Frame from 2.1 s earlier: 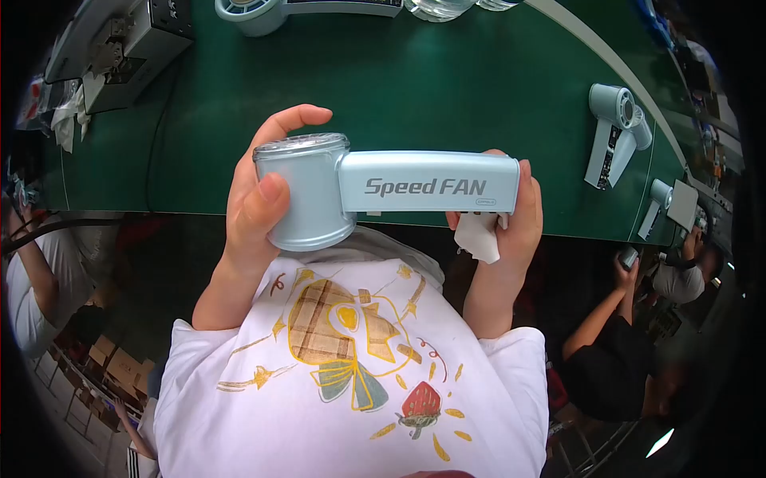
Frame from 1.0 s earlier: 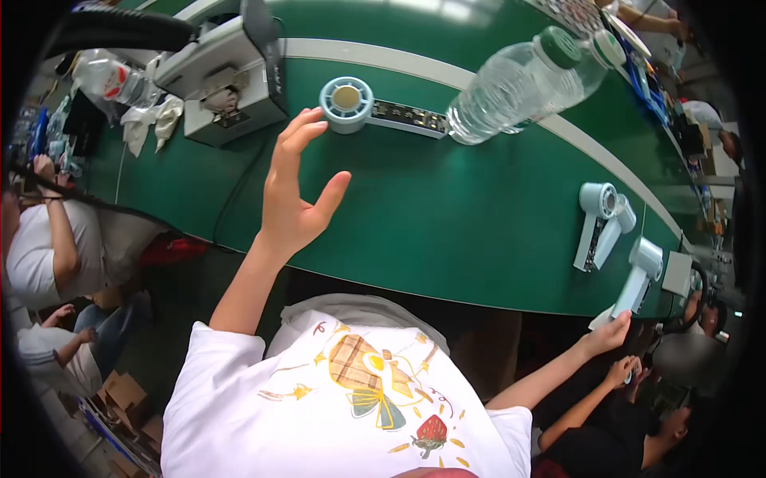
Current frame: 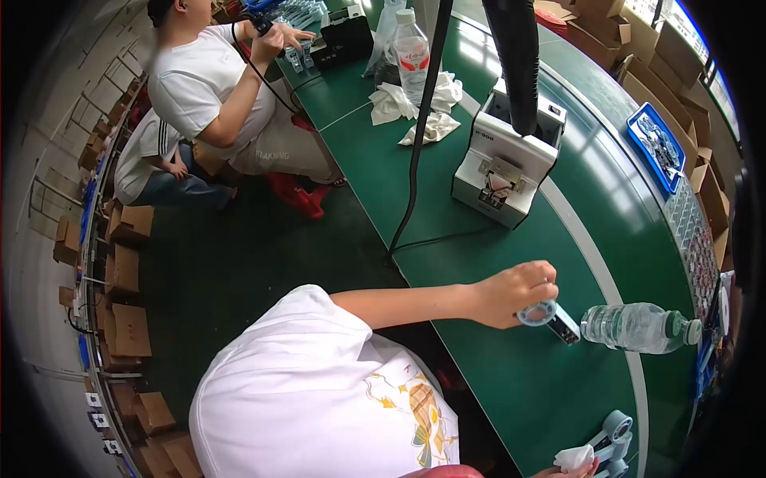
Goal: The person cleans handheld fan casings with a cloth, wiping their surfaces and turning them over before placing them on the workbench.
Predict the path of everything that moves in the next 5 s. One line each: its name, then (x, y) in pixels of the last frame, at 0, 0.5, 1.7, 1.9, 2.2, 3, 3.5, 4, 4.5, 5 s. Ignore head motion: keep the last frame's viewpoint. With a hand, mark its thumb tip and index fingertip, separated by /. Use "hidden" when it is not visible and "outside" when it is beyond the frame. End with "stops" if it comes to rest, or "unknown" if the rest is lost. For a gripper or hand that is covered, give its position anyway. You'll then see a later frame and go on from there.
light blue handheld fan casing: (552, 318) (509, 378) (535, 346) (532, 363) (510, 379) (509, 402) (498, 403) (514, 373) stops
white wiping cloth: (574, 458) (539, 383) (550, 346) (562, 374) (540, 383) (595, 405) (595, 405) (596, 401) (570, 395) (586, 399)
left hand: (527, 312)/(551, 293) (486, 380)/(518, 356) (530, 347)/(537, 315) (516, 361)/(540, 329) (488, 369)/(521, 370) (494, 397)/(495, 408) (480, 408)/(524, 359) (487, 378)/(525, 350) stops
right hand: (590, 458)/(595, 447) (518, 385)/(530, 366) (516, 371)/(537, 347) (529, 394)/(549, 374) (519, 404)/(532, 388) (562, 437)/(571, 418) (552, 432)/(527, 422) (579, 409)/(589, 404) (568, 409)/(579, 402) (611, 326)/(646, 329)

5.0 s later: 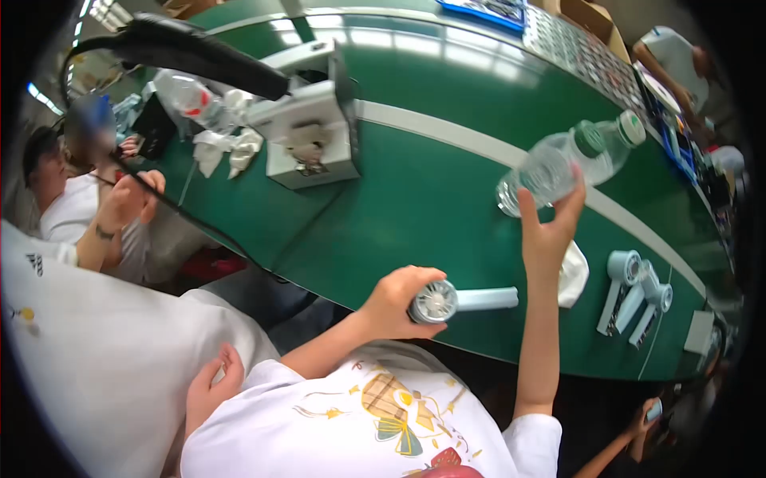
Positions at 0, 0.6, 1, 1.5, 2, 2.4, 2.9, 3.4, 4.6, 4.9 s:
white wiping cloth: (572, 274) (572, 274) (572, 274) (572, 274) (572, 274) (572, 274) (566, 286) (568, 287) (567, 286) (596, 302)
clear plastic bottle with green cap: (549, 171) (542, 321) (525, 343) (517, 341) (524, 347) (585, 266) (577, 251) stops
left hand: (436, 321)/(444, 278) (433, 317)/(441, 274) (431, 317)/(441, 277) (430, 320)/(442, 281) (433, 319)/(443, 278) (431, 319)/(441, 279) (330, 359)/(352, 276) (408, 334)/(423, 279) (426, 323)/(439, 283) (424, 321)/(440, 280)
right hand: (522, 195)/(572, 168) (532, 339)/(561, 289) (507, 366)/(535, 328) (503, 368)/(530, 329) (513, 365)/(542, 331) (565, 271)/(613, 251) (549, 286)/(582, 266) (562, 291)/(565, 279) (564, 290)/(568, 277) (596, 313)/(601, 305)

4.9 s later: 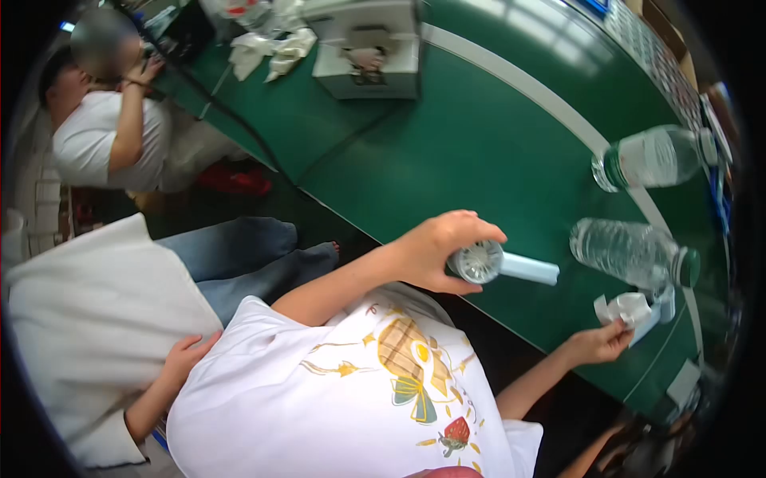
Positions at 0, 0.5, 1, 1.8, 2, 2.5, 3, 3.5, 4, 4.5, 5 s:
light blue handheld fan casing: (498, 263) (496, 266) (496, 260) (487, 262) (478, 286) (472, 285) (473, 344) (653, 403) (675, 389) (693, 382) (652, 373)
white wiping cloth: (624, 312) (511, 268) (574, 297) (516, 272) (499, 287) (553, 301) (564, 306) stops
left hand: (466, 281)/(497, 241) (471, 285)/(506, 247) (468, 285)/(503, 240) (468, 291)/(487, 225) (460, 301)/(481, 283) (455, 299)/(478, 290) (456, 350)/(482, 328) (495, 309)/(513, 291) (492, 311)/(512, 302) stops
right hand: (623, 324)/(628, 317) (509, 292)/(514, 263) (570, 311)/(584, 286) (522, 289)/(528, 259) (505, 299)/(515, 282) (570, 309)/(581, 291) (502, 368)/(503, 360) (633, 421)/(628, 398) (663, 402)/(667, 378) (660, 418)/(678, 376) (640, 392)/(634, 381)

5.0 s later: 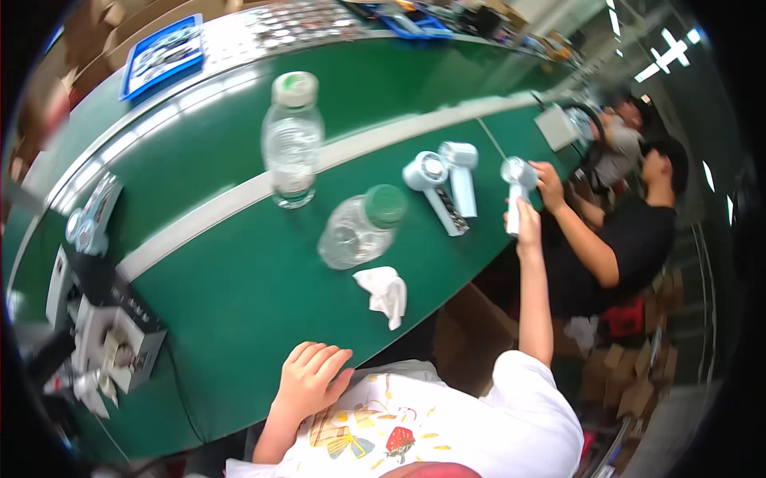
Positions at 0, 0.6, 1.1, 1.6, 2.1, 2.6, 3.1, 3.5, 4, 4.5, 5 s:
light blue handheld fan casing: (517, 189) (495, 177) (495, 177) hidden hidden hidden hidden hidden hidden hidden hidden
light blue handheld fan casing: (96, 227) (96, 227) (114, 208) (156, 227) (233, 321) (274, 340) (281, 353) (290, 356) (341, 372) (339, 368) (324, 363)
light blue handheld fan casing: (81, 215) (81, 215) (100, 197) (139, 210) (198, 294) stops
white wiping cloth: (384, 293) (384, 293) (384, 293) (384, 293) (392, 273) (260, 332) (275, 340) (301, 327) (341, 343) (342, 339) (328, 337)
left hand: (347, 368)/(349, 355) (168, 329)/(152, 311) (131, 182)/(116, 175) (178, 212)/(168, 207) (250, 349)/(217, 339) (302, 365)/(259, 348) (303, 384)/(255, 356) (313, 384)/(277, 367) (319, 388)/(318, 370) (333, 382)/(328, 371) (342, 382)/(306, 365)
right hand: (529, 208)/(515, 210) (506, 208)/(513, 188) (525, 295)/(524, 282) (392, 310)/(380, 296) (388, 280)/(380, 268) (275, 342)/(253, 325) (295, 342)/(275, 327) (310, 329)/(287, 315) (343, 335)/(323, 326) (351, 326)/(334, 313) unknown

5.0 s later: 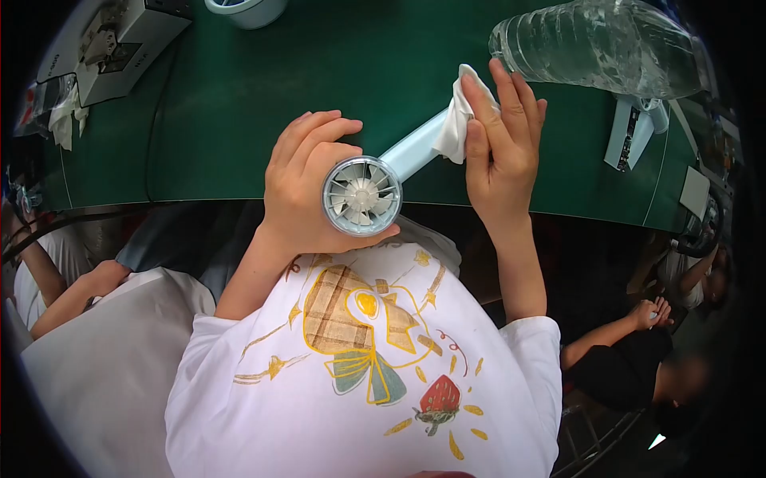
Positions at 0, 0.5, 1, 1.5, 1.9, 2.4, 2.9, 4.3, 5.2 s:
light blue handheld fan casing: (390, 171) (370, 156) (387, 184) (389, 161) (390, 160) (378, 161) (387, 137) (505, 192) (515, 168)
white wiping cloth: (425, 140) (411, 121) (428, 154) (449, 144) (476, 141) (409, 142) (481, 129) (576, 140) (576, 140)
left hand: (386, 214)/(363, 155) (372, 211)/(344, 152) (368, 219)/(353, 170) (340, 195)/(371, 152) (343, 198)/(367, 144) (357, 195)/(368, 121) (359, 183)/(351, 112) (407, 197)/(493, 194) unknown

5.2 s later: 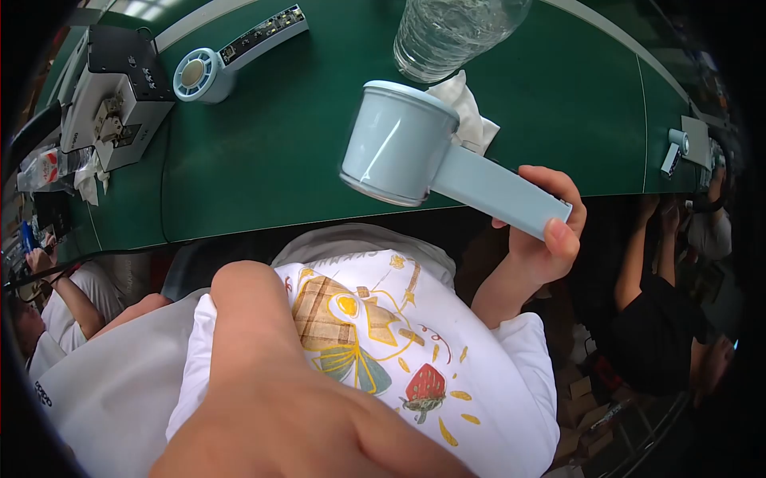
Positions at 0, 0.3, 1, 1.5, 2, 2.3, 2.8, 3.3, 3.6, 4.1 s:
light blue handheld fan casing: (439, 165) (619, 110) (641, 83) stops
light blue handheld fan casing: (229, 61) (229, 61) (256, 94) (282, 122) (293, 138) (322, 164) (309, 179) (320, 214) (323, 205) (408, 267)
white wiping cloth: (468, 115) (468, 115) (467, 109) (257, 87) (291, 107) (314, 138) (417, 123) stops
right hand: (554, 228)/(531, 157) (640, 173)/(640, 150) (486, 125)/(475, 106) (301, 94)/(292, 70) (355, 104)/(342, 76) (348, 186)/(330, 154) (480, 133)/(479, 97) (471, 165)/(421, 175) (480, 151)/(424, 180) (473, 242)/(435, 235)

